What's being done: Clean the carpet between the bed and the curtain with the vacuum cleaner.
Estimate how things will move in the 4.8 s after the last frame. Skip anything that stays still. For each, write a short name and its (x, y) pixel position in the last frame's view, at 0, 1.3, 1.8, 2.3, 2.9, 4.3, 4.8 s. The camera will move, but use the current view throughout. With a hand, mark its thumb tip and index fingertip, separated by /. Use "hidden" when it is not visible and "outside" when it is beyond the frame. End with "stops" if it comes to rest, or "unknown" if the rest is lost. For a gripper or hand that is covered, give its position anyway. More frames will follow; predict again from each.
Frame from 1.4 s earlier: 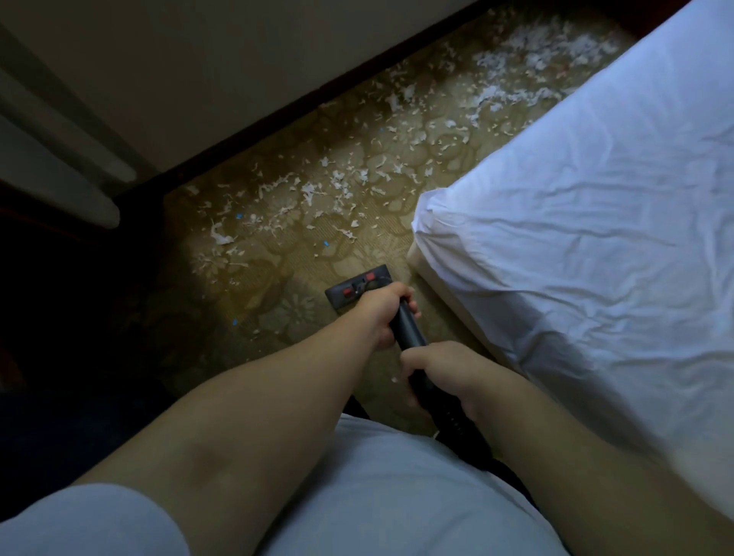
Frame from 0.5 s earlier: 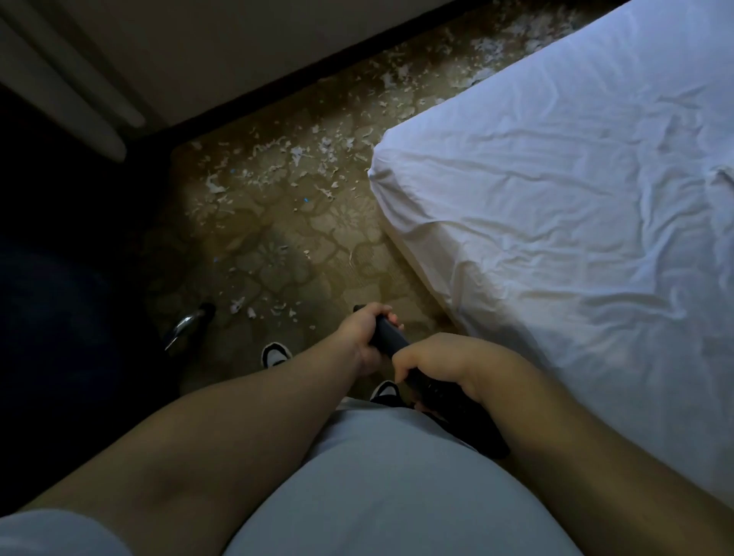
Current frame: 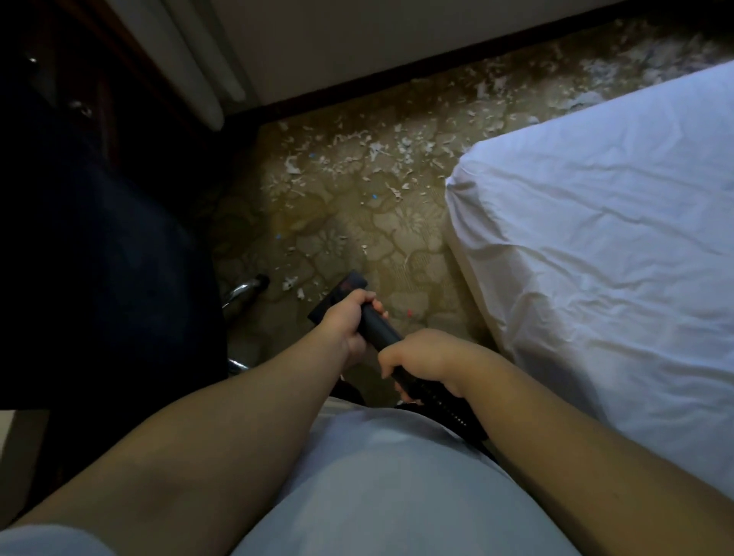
black vacuum cleaner wand with floor nozzle and hose: (375, 327) (323, 290) (449, 379) (509, 390) (311, 244) (358, 198) (234, 82)
left hand: (379, 299)/(379, 302) (333, 269)/(333, 272) (454, 354)/(453, 356) (519, 368)/(519, 369) (323, 233)/(320, 235) (369, 186)/(367, 187) (247, 68)/(249, 72)
right hand: (385, 374)/(389, 375) (322, 327)/(330, 329) (455, 437)/(455, 440) (508, 446)/(507, 445) (306, 271)/(310, 277) (345, 213)/(353, 225) (218, 91)/(225, 104)

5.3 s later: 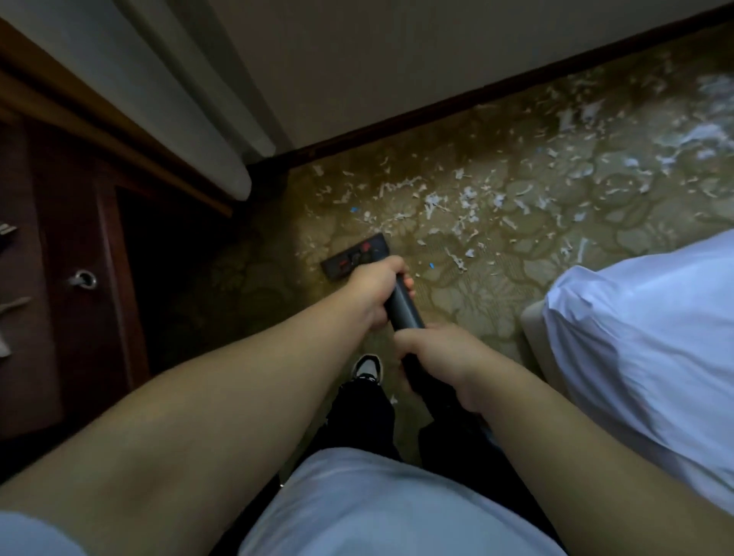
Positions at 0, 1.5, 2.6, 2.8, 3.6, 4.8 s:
black vacuum cleaner wand with floor nozzle and hose: (400, 306) (467, 144) (521, 159) (508, 118) (583, 230) (656, 24)
left hand: (408, 274)/(409, 277) (481, 124)/(477, 130) (543, 143)/(543, 144) (532, 105)/(530, 106) (593, 226)/(592, 223) (683, 16)/(679, 17)
right hand: (395, 357)/(394, 357) (451, 167)/(455, 170) (493, 174)/(491, 185) (479, 133)/(481, 144) (564, 240)/(564, 247) (627, 25)/(622, 42)

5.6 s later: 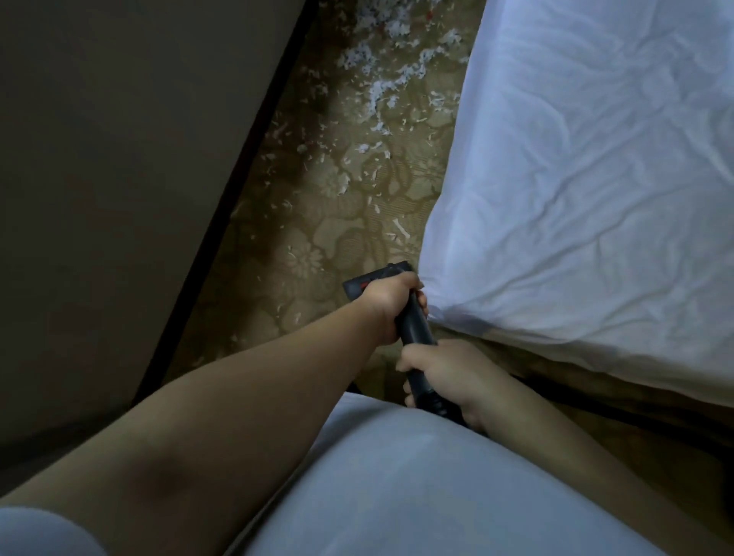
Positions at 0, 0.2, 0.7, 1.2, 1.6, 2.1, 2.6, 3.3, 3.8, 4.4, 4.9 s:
black vacuum cleaner wand with floor nozzle and hose: (413, 322) (425, 387) (293, 461) (63, 526) (47, 534) (190, 495) (280, 470) (103, 461) (221, 419) (328, 477) outside
left hand: (422, 292)/(422, 296) (425, 346)/(425, 350) (283, 416)/(282, 418) (59, 482)/(63, 484) (42, 490)/(48, 487) (182, 449)/(187, 450) (276, 427)/(277, 429) (98, 420)/(104, 418) (221, 377)/(224, 379) (309, 432)/(309, 437) (135, 533)/(132, 541)
right hand: (397, 365)/(402, 366) (426, 449)/(434, 445) (312, 525)/(320, 508) outside outside outside/(213, 543) (301, 537)/(315, 520) (95, 514)/(116, 500) (216, 475)/(229, 463) (353, 534)/(359, 522) outside

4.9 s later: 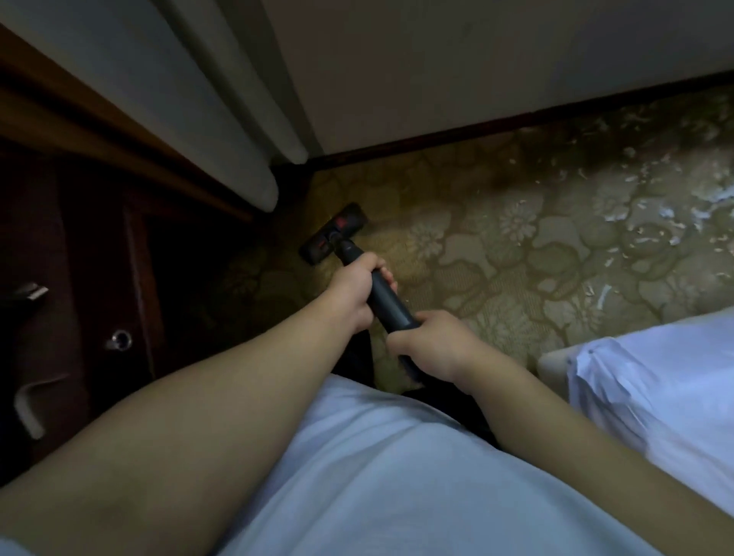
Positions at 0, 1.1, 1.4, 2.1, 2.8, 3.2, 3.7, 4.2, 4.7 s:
black vacuum cleaner wand with floor nozzle and hose: (388, 306) (509, 424) (542, 470) (372, 538) outside outside outside outside outside
left hand: (387, 267)/(386, 271) (495, 380)/(498, 386) (529, 425)/(535, 434) (365, 493)/(366, 503) outside outside outside outside outside
right hand: (391, 349)/(398, 350) (533, 483)/(535, 485) (568, 536)/(568, 533) outside outside outside outside outside outside

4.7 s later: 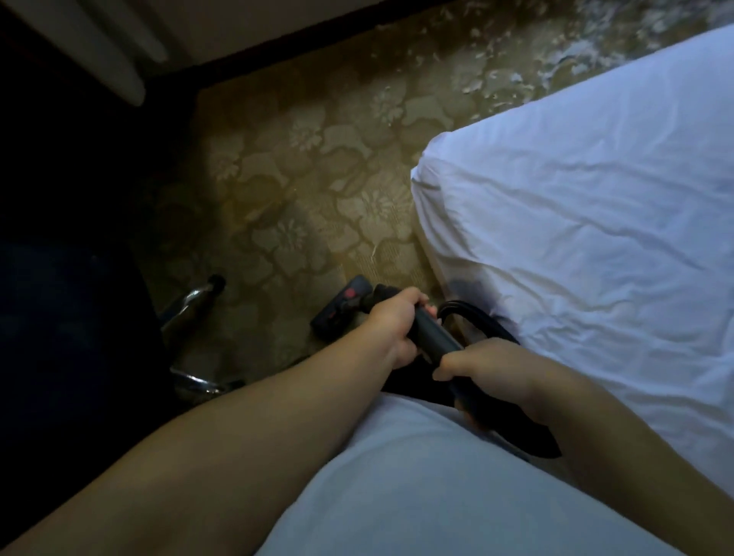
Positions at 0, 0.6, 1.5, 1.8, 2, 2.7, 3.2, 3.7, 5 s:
black vacuum cleaner wand with floor nozzle and hose: (429, 334) (363, 190) (258, 74) (293, 16) outside outside outside outside outside
left hand: (429, 302)/(428, 305) (377, 172)/(373, 166) (276, 74)/(272, 70) (311, 23)/(310, 24) outside outside outside outside outside
right hand: (434, 378)/(449, 394) (340, 215)/(354, 229) (239, 87)/(246, 96) (278, 15)/(282, 26) outside outside outside outside outside

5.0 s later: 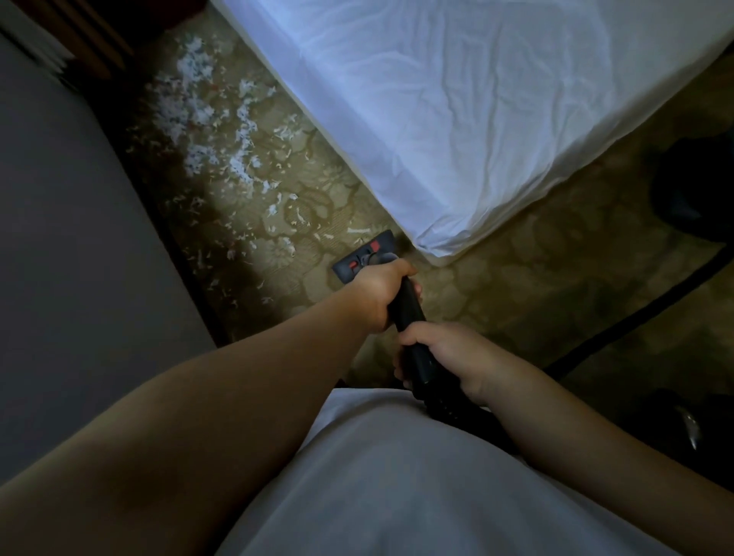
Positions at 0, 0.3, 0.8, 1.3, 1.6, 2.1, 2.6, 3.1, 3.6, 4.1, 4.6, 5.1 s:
black vacuum cleaner wand with floor nozzle and hose: (406, 306) (395, 259) (276, 172) (163, 101) (132, 78) (117, 107) (137, 148) (216, 190) (284, 225) (183, 200) (125, 163) (190, 181)
left hand: (415, 276)/(408, 270) (403, 232)/(398, 232) (294, 165)/(288, 164) (183, 96)/(180, 98) (148, 71)/(146, 72) (129, 98)/(127, 100) (150, 141)/(150, 144) (223, 177)/(223, 180) (290, 210)/(290, 214) (189, 189)/(189, 192) (129, 150)/(129, 153) (181, 169)/(186, 173)
right hand: (397, 340)/(394, 355) (389, 285)/(388, 297) (258, 185)/(261, 192) (145, 111)/(143, 114) (112, 89)/(114, 94) (108, 127)/(104, 125) (124, 164)/(119, 162) (206, 210)/(205, 214) (271, 248)/(274, 259) (178, 219)/(178, 222) (119, 181)/(117, 183) (196, 194)/(198, 194)

